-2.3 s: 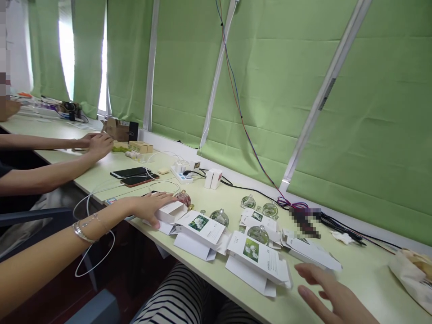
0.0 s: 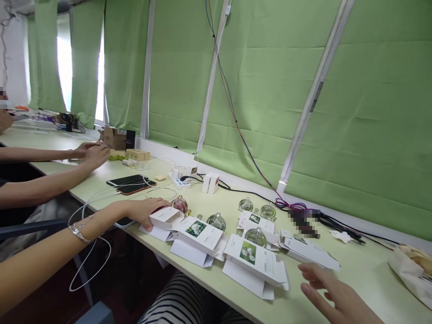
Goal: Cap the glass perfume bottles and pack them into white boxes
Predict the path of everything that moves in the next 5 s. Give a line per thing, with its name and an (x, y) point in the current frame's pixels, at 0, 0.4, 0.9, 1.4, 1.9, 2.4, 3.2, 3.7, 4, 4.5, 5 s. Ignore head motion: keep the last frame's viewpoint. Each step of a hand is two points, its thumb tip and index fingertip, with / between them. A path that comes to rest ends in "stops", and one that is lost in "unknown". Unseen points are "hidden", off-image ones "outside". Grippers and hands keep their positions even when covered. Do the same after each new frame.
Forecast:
white box with pink flower picture: (166, 217) (166, 217) (167, 216) (202, 217) (262, 240) (269, 249) (276, 247) (276, 248) (277, 248) (276, 249) (280, 251)
left hand: (147, 229)/(171, 206) (148, 230)/(172, 207) (150, 229)/(171, 207) (185, 234)/(204, 200) (249, 259)/(263, 218) (252, 265)/(277, 227) (256, 255)/(283, 236) (254, 255)/(280, 229) (251, 256)/(278, 228) (253, 256)/(278, 228) (256, 256)/(282, 234)
right hand: (303, 278)/(297, 273) (302, 281)/(297, 274) (302, 282)/(296, 273) (284, 262)/(277, 247) (279, 239)/(275, 228) (278, 274)/(275, 228) (276, 254)/(288, 220) (277, 247)/(282, 219) (278, 247)/(277, 220) (279, 245)/(277, 222) (293, 237)/(275, 225)

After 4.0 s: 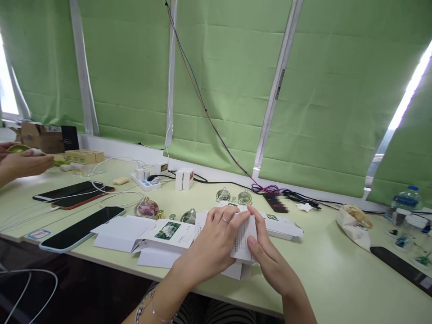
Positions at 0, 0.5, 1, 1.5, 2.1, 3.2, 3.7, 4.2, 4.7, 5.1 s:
white box with pink flower picture: (242, 239) (242, 241) (244, 243) (244, 256) (238, 260) (294, 240) (289, 243) (293, 249) (291, 264) (283, 267)
white cardboard insert: (123, 232) (123, 232) (123, 232) (123, 232) (123, 232) (125, 234) (125, 225) (114, 215) (101, 202) (175, 240)
left hand: (227, 249)/(249, 216) (229, 248)/(249, 216) (231, 248)/(252, 221) (242, 262)/(257, 227) (230, 255)/(260, 236) (108, 220)/(91, 227) (108, 205)/(102, 203) unknown
right hand: (250, 234)/(248, 208) (251, 232)/(249, 210) (262, 222)/(246, 213) (259, 247)/(246, 222) (252, 269)/(248, 240) (317, 238)/(321, 238) (310, 239)/(313, 239) (311, 239)/(311, 241) (298, 247)/(302, 255) (211, 262)/(217, 230)

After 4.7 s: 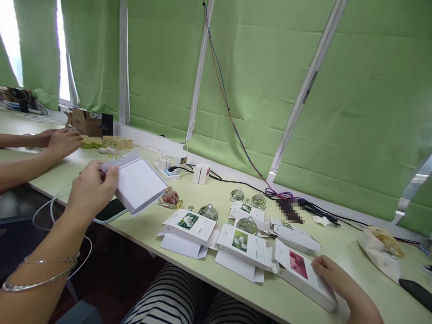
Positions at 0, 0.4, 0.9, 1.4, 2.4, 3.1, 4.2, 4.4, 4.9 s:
white box with pink flower picture: (304, 274) (304, 275) (304, 275) (304, 275) (304, 275) (304, 275) (308, 267) (313, 249) (239, 254)
white cardboard insert: (137, 184) (200, 228) (216, 234) (220, 234) (213, 243) (210, 250) (202, 243) (201, 235) (201, 249)
left hand: (115, 172)/(112, 171) (184, 204)/(182, 204) (198, 223)/(196, 221) (206, 236)/(208, 209) (203, 256)/(220, 218) (199, 270)/(229, 235) (197, 265)/(219, 228) (196, 258)/(215, 221) (192, 276)/(220, 236)
right hand: (313, 259)/(317, 268) (231, 255)/(236, 226) (219, 261)/(239, 219) (234, 261)/(240, 219) (229, 266)/(236, 234) (230, 278)/(223, 248) (304, 276)/(307, 249) (307, 258)/(316, 228) (241, 284)/(239, 226)

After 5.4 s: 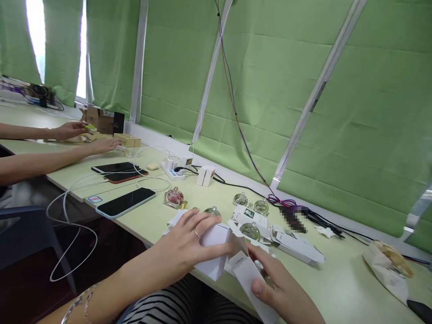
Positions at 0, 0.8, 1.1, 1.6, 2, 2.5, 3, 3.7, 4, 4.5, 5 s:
white box with pink flower picture: (251, 281) (243, 289) (246, 288) (245, 285) (245, 282) (244, 278) (223, 280) (223, 265) (182, 234) (142, 210) (155, 217)
white cardboard insert: (211, 251) (210, 227) (213, 225) (212, 225) (225, 216) (241, 261) (220, 277) (226, 260) (187, 217) hidden hidden
left hand: (195, 243)/(231, 248) (206, 230)/(231, 266) (211, 230)/(235, 265) (216, 232)/(245, 264) (218, 285)/(276, 285) (216, 264)/(232, 245) (206, 275)/(216, 290) (217, 268)/(227, 268) (176, 230)/(184, 221) (139, 188)/(136, 186) (157, 194)/(154, 188)
right hand: (249, 284)/(241, 242) (257, 256)/(233, 267) (259, 252)/(228, 264) unknown

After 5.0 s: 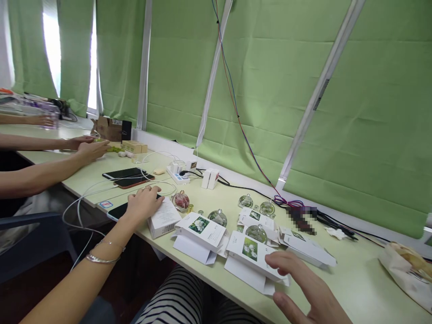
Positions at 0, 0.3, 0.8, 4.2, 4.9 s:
pink glass perfume bottle: (180, 201) (181, 201) (218, 211) (269, 271) (277, 267)
left hand: (164, 197)/(162, 192) (177, 203)/(183, 195) (218, 218)/(220, 209) (186, 214)/(194, 215) (188, 209)/(190, 211)
right hand: (273, 292)/(265, 264) (274, 292)/(266, 265) (246, 258)/(252, 231) (267, 275)/(265, 269) (274, 273)/(270, 268)

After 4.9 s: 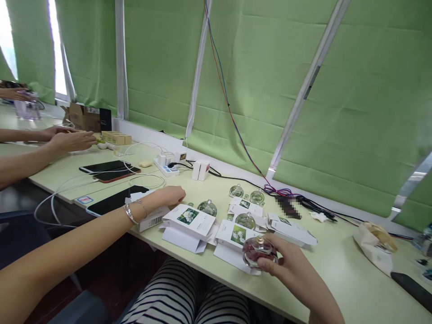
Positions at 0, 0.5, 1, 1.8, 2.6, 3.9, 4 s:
pink glass perfume bottle: (259, 253) (230, 252) (232, 259) (233, 261) stops
small spray nozzle cap: hidden (206, 202) (235, 236) (241, 247) (240, 247) (239, 251) (239, 251)
left hand: (175, 203)/(178, 204) (203, 205)/(204, 208) (235, 234)/(234, 240) (240, 243)/(246, 251) (240, 251)/(250, 250) (238, 262)/(245, 246) (238, 263)/(245, 246)
right hand: (258, 258)/(255, 253) (231, 261)/(230, 252) (233, 265)/(234, 244) (234, 264)/(234, 242) (234, 264)/(234, 243) (236, 264)/(233, 248) (236, 264)/(233, 249)

